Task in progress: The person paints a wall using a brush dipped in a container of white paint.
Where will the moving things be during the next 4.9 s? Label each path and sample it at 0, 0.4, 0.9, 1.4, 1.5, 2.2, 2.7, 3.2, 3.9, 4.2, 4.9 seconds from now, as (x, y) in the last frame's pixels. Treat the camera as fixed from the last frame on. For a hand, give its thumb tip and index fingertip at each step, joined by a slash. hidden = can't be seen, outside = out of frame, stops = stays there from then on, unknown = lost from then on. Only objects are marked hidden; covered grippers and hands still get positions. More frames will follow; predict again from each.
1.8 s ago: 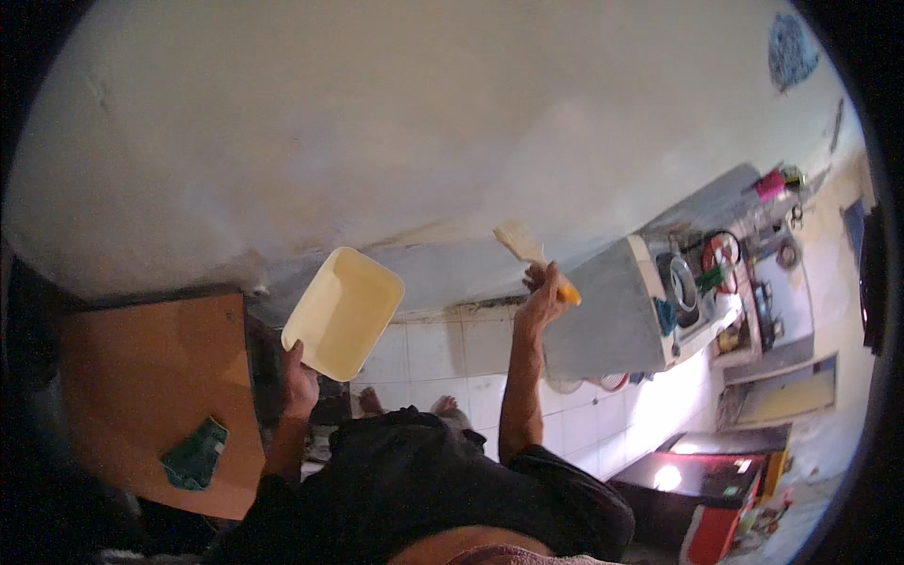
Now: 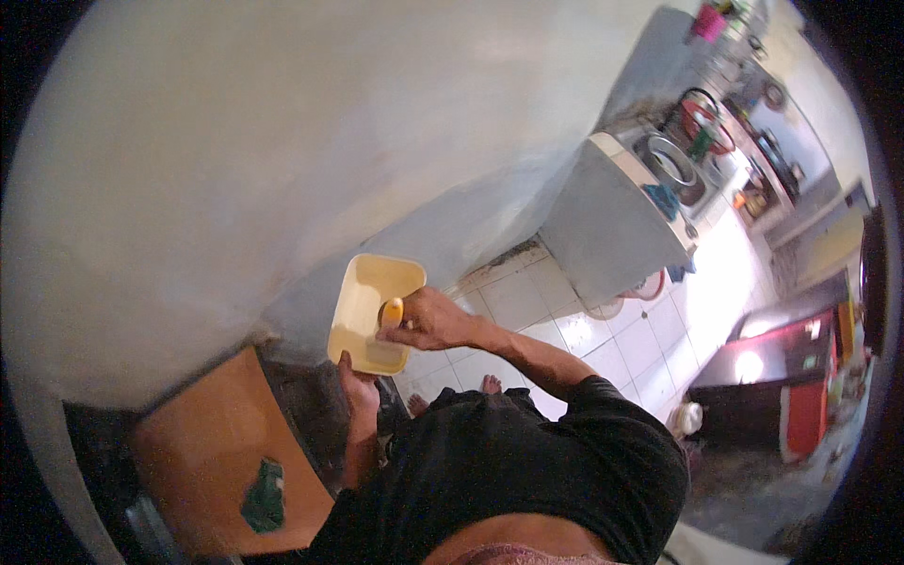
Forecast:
cream plastic paint container: (374, 312) (357, 309) (346, 298) (346, 306) (343, 304) (291, 331) (282, 338) (271, 349) (269, 349) (259, 358) (254, 358)
paintbrush with yellow-tipped handle: (388, 318) (383, 262) (354, 317) (366, 265) (377, 262) (389, 158) (400, 170) (406, 230) (361, 139) (400, 264) (379, 211)
left hand: (340, 353)/(352, 338) (318, 342)/(331, 328) (309, 328)/(327, 317) (307, 340)/(319, 324) (305, 340)/(316, 325) (261, 371)/(271, 350) (254, 379)/(263, 358) (246, 392)/(256, 369) (245, 396)/(250, 369) (246, 406)/(245, 385) (257, 399)/(219, 386)
right hand: (387, 331)/(390, 318) (386, 273)/(391, 264) (357, 327)/(358, 317) (369, 271)/(373, 261) (379, 263)/(382, 254) (407, 169)/(402, 171) (410, 166)/(406, 173) (414, 230)/(411, 234) (374, 145)/(367, 150) (400, 256)/(398, 264) (386, 217)/(380, 218)

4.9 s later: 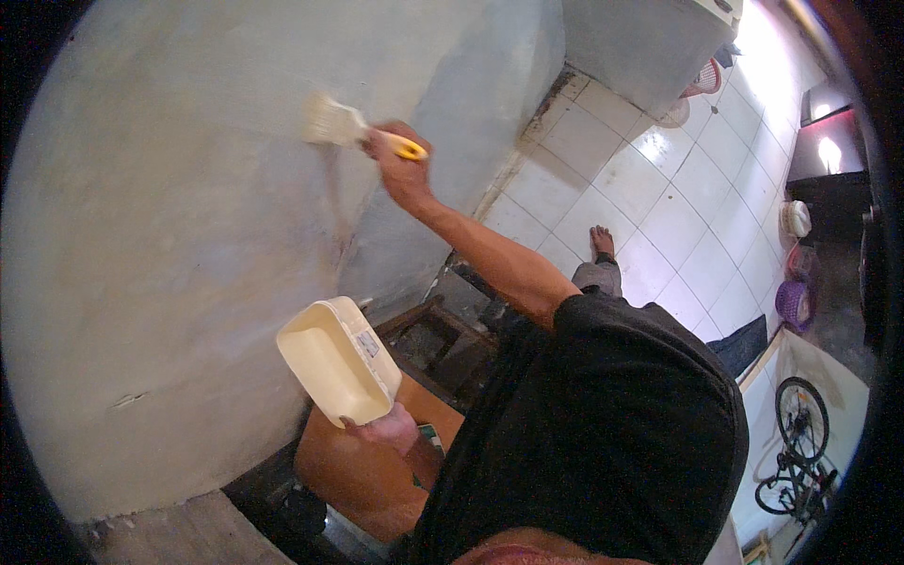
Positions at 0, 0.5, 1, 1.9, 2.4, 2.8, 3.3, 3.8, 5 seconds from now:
cream plastic paint container: (339, 362) (343, 354) (343, 353) (397, 317) (392, 322) (384, 315) (386, 316) (379, 308) (374, 312)
paintbrush with yellow-tipped handle: (364, 133) (303, 100) (389, 146) (367, 325) (340, 314) (377, 357) (353, 291) (376, 353) (376, 265)
left hand: (362, 403)/(323, 409) (368, 401)/(344, 402) (364, 407)/(339, 387) (395, 370)/(393, 345) (399, 373)/(394, 352) (390, 367)/(388, 346) (387, 368)/(384, 344) (381, 364)/(381, 342) (369, 366)/(370, 338)
right hand: (375, 133)/(372, 138) (296, 95)/(302, 115) (394, 137)/(397, 148) (364, 328)/(361, 316) (349, 315)/(336, 306) (387, 361)/(373, 353) (355, 298)/(348, 289) (388, 354)/(373, 347) (375, 244)/(385, 256)

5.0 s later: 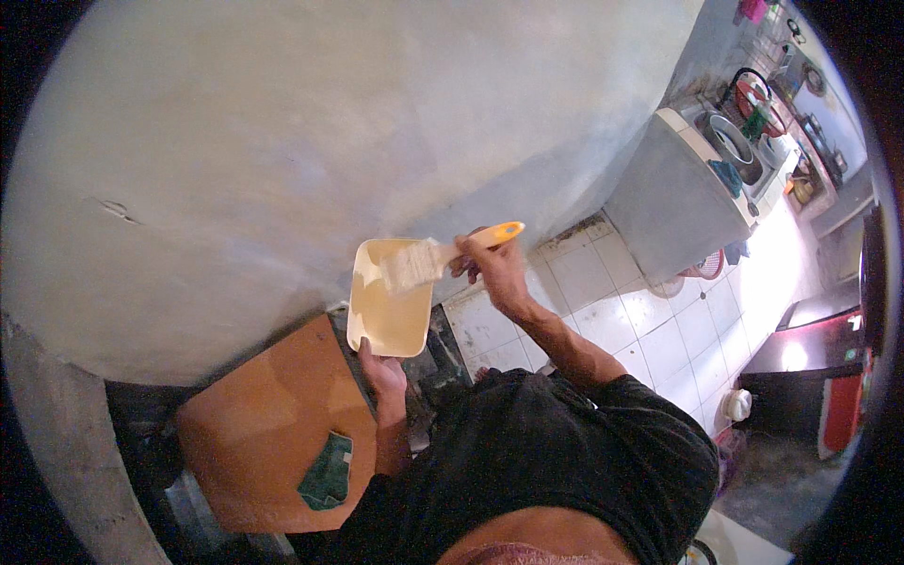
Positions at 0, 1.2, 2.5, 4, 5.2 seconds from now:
cream plastic paint container: (390, 299) (342, 336) (331, 341) (336, 341) (368, 349)
paintbrush with yellow-tipped handle: (451, 253) (424, 68) (479, 240) (495, 171) (497, 146)
left hand: (361, 338)/(368, 320) (321, 383)/(324, 358) (310, 388)/(315, 363) (315, 393)/(317, 369) (350, 401)/(349, 376)
right hand: (462, 238)/(458, 252) (430, 74)/(422, 71) (478, 232)/(475, 235) (505, 176)/(501, 175) (501, 137)/(498, 141)

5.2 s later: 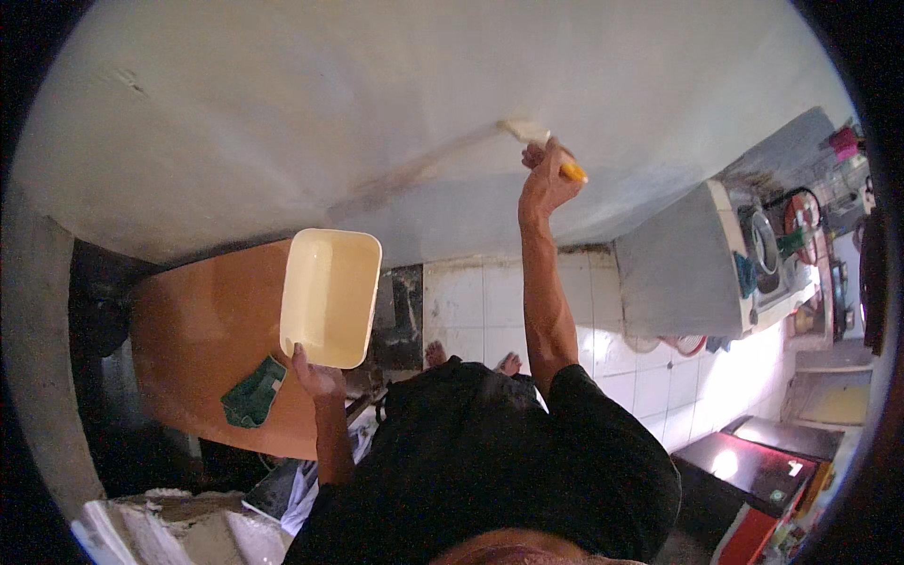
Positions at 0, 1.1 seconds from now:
cream plastic paint container: (331, 298) (359, 291)
paintbrush with yellow-tipped handle: (545, 147) (436, 209)
left hand: (295, 346)/(303, 319) (330, 329)/(332, 311)
right hand: (553, 140)/(548, 142) (443, 208)/(443, 201)

